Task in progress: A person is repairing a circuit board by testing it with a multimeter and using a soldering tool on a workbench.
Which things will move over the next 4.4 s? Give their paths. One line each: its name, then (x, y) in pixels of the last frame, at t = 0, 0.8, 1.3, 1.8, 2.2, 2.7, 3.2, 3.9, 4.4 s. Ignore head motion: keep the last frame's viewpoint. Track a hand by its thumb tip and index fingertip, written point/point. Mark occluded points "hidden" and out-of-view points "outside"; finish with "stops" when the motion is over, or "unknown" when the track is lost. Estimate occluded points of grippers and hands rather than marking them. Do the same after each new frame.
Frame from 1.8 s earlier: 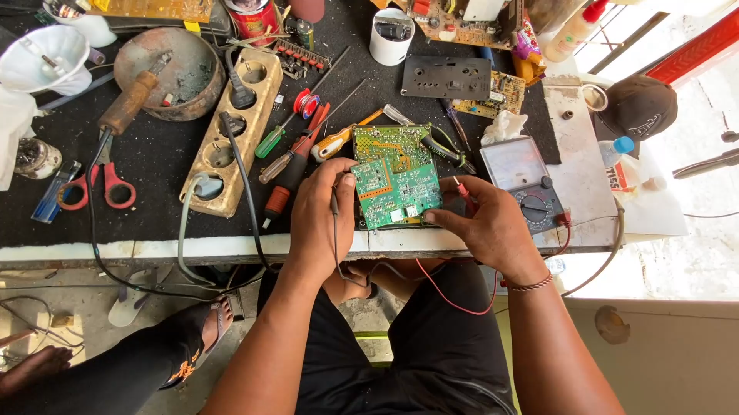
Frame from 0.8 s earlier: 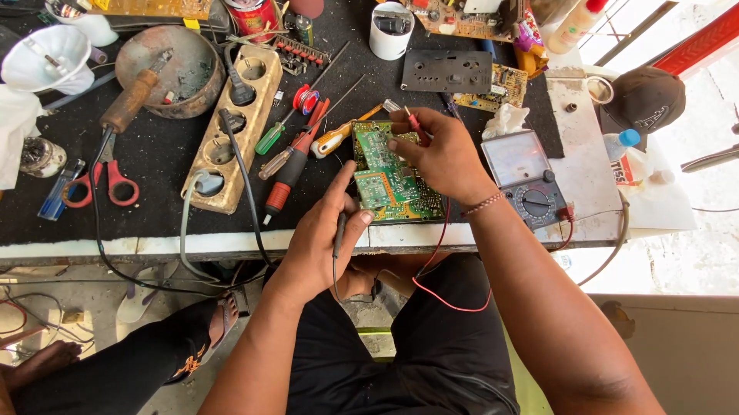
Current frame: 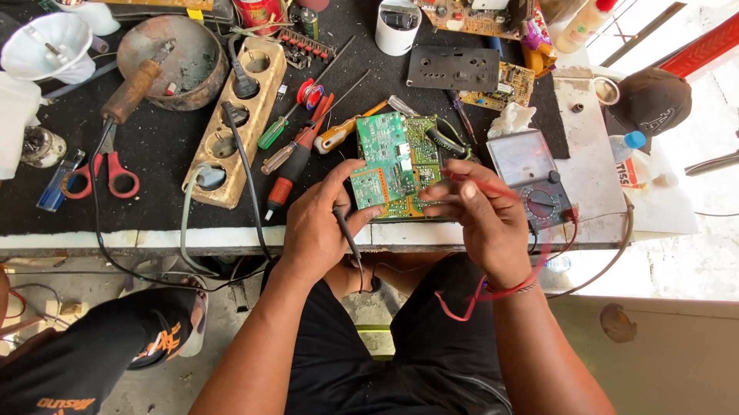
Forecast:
red multimeter probe: (479, 184) (422, 213) (420, 215) (420, 214) (423, 214) (418, 213) (418, 210) stops
right hand: (465, 189)/(450, 165) (399, 206)/(399, 195) (397, 206)/(394, 197) (396, 207)/(396, 198) (401, 204)/(399, 196) (393, 206)/(392, 198) (391, 205)/(391, 193) stops

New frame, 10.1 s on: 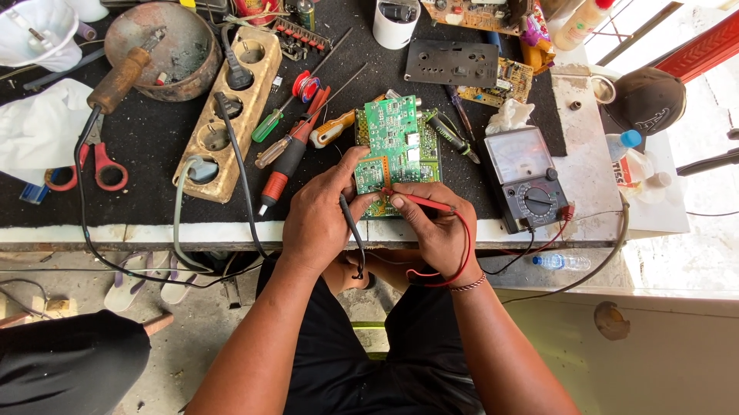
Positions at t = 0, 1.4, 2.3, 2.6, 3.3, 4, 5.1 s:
red multimeter probe: (421, 202) (448, 194) (440, 196) (440, 196) (420, 198) (409, 198) (413, 196)
right hand: (395, 195)/(395, 184) (424, 185)/(425, 178) (415, 188)/(420, 179) (414, 187)/(420, 178) (400, 195)/(400, 181) (388, 192)/(387, 179) (391, 190)/(390, 179)

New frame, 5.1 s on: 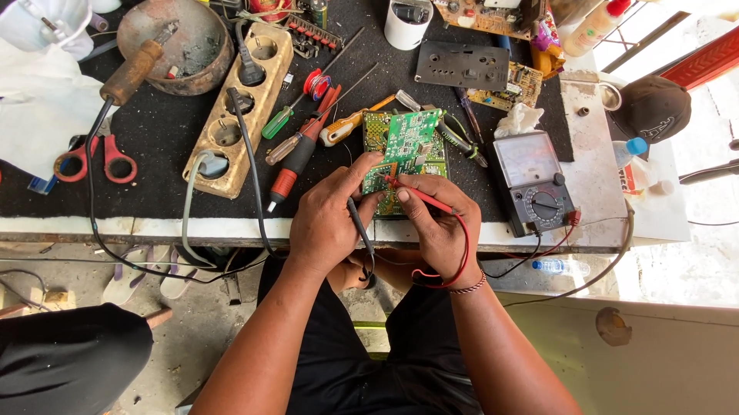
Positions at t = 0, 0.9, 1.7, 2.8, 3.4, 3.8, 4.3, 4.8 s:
red multimeter probe: (424, 197) (428, 192) (431, 190) (429, 189) (433, 190) (433, 189) (436, 193) (441, 199)
right hand: (401, 190)/(400, 180) (401, 183)/(401, 173) (404, 183)/(404, 174) (406, 182)/(408, 173) (409, 183)/(411, 176) (411, 180)/(411, 173) (413, 182)/(412, 177) (418, 188)/(418, 181)

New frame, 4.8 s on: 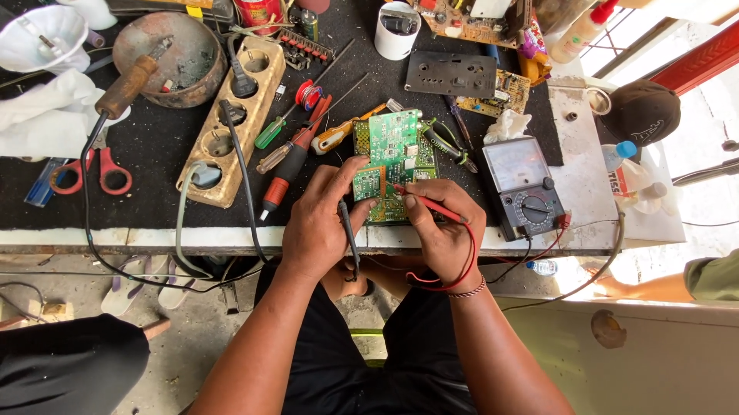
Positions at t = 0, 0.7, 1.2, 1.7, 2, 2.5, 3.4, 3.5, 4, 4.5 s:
small green circuit board: (389, 152) (380, 148) (378, 148) (377, 149) (368, 149) stops
red multimeter probe: (432, 205) (416, 200) (422, 202) (385, 219) (415, 168) (423, 122) stops
black multimeter probe: (348, 227) (350, 214) (351, 215) (349, 213) (380, 180) (432, 124) (437, 129) stops
grey power plug with cord: hidden hidden hidden outside outside outside (633, 91) (633, 93) (655, 125) (615, 155)
left hand: (374, 200)/(366, 156) (377, 198)/(358, 147) (377, 196)/(358, 147) (348, 208)/(352, 142) (366, 196)/(333, 136) (389, 247)/(386, 240) (360, 343)/(364, 347) (355, 342)/(360, 345) (353, 341)/(356, 342) (351, 340)/(355, 341)
right hand: (406, 195)/(407, 188) (396, 192)/(395, 181) (400, 192)/(394, 177) (354, 221)/(357, 202) (388, 184)/(389, 164) (444, 130)/(430, 72) (641, 115)/(635, 115) (639, 118)/(634, 121) (678, 135)/(699, 104) (640, 194)/(618, 148)

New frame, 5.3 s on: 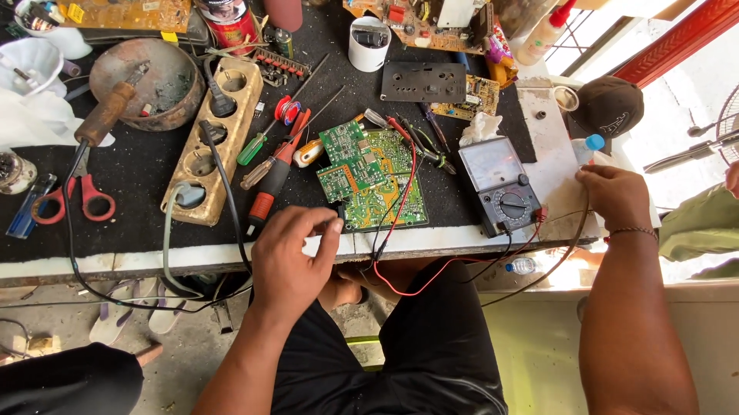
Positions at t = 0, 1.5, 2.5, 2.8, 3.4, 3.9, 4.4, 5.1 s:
red multimeter probe: (400, 130) (400, 130) (400, 130) (400, 130) (400, 130) (400, 130) (378, 124) (410, 161)
left hand: (336, 222)/(334, 217) (342, 198)/(335, 180) (353, 193)/(326, 168) (355, 191)/(320, 161) (360, 200)/(329, 165) (350, 198)/(317, 161) stops
right hand: (581, 174)/(579, 171) (564, 198)/(582, 190) (551, 171)/(564, 158) (397, 171)/(396, 146) (381, 188)/(382, 162) (394, 135)/(398, 124) (398, 137)/(401, 130) (431, 182)/(443, 162)

